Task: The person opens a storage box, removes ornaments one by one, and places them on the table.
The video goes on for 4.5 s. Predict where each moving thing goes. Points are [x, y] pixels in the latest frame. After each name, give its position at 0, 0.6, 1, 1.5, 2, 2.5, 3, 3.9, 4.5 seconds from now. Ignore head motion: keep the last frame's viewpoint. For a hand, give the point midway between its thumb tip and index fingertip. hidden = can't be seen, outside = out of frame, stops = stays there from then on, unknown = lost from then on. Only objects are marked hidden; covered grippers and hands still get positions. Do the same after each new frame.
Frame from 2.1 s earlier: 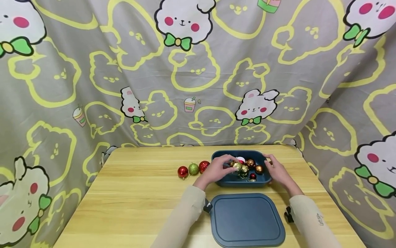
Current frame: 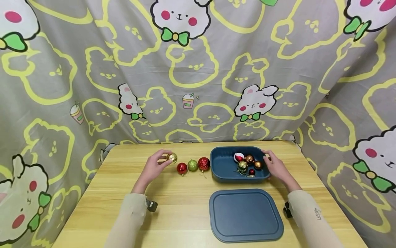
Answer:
shiny gold ball ornament: [172, 158] [169, 165] [170, 167] [171, 168] [173, 167] [170, 164] stops
left hand: [172, 158] [169, 164] [170, 166] [173, 168] [173, 168] [181, 160] [211, 162] [244, 167] [247, 170]

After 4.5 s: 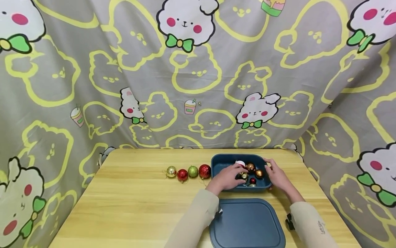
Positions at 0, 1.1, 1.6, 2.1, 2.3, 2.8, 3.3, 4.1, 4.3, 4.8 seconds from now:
shiny gold ball ornament: [244, 176] [242, 172] [242, 165] [232, 160] [228, 160] [204, 159] [177, 160] [159, 165] [157, 167] [158, 172]
left hand: [248, 178] [247, 174] [245, 167] [235, 161] [230, 161] [205, 160] [177, 161] [159, 165] [157, 167] [157, 171]

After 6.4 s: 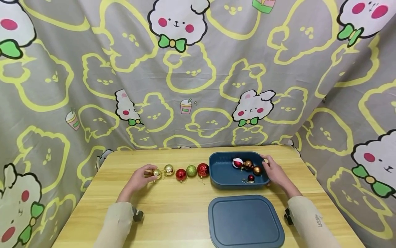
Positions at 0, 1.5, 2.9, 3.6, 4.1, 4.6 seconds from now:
left hand: [156, 174] [183, 161] [254, 179] [255, 182] stops

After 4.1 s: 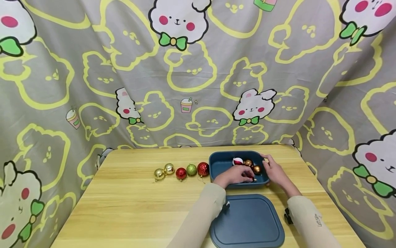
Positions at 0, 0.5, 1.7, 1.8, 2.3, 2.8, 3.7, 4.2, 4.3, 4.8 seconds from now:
small pale gold ornament: hidden hidden hidden hidden hidden [238, 178] [206, 180] hidden hidden hidden
left hand: [255, 181] [255, 181] [254, 183] [254, 183] [255, 177] [245, 172] [216, 171] [210, 178] [209, 179] [208, 184]

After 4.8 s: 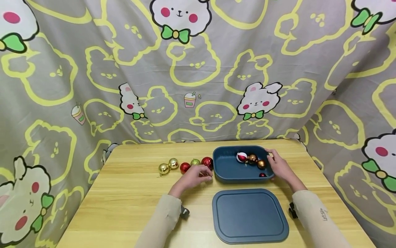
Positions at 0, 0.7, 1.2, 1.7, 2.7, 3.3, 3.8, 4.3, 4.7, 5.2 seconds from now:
left hand: [212, 179] [213, 181] [212, 175] [229, 165] [260, 172] [262, 177] [262, 178] [260, 179] [261, 178] [262, 172]

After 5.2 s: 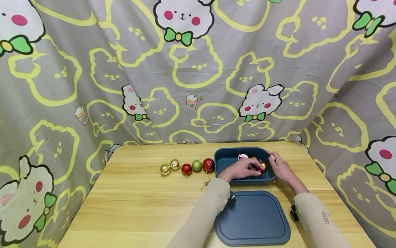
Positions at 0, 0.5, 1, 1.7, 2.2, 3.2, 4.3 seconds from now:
small dark red ornament: [260, 171] [260, 167] [256, 164] [241, 164] [218, 166] [200, 178] [201, 182]
left hand: [264, 173] [264, 170] [259, 166] [243, 167] [221, 169] [201, 181] [203, 184]

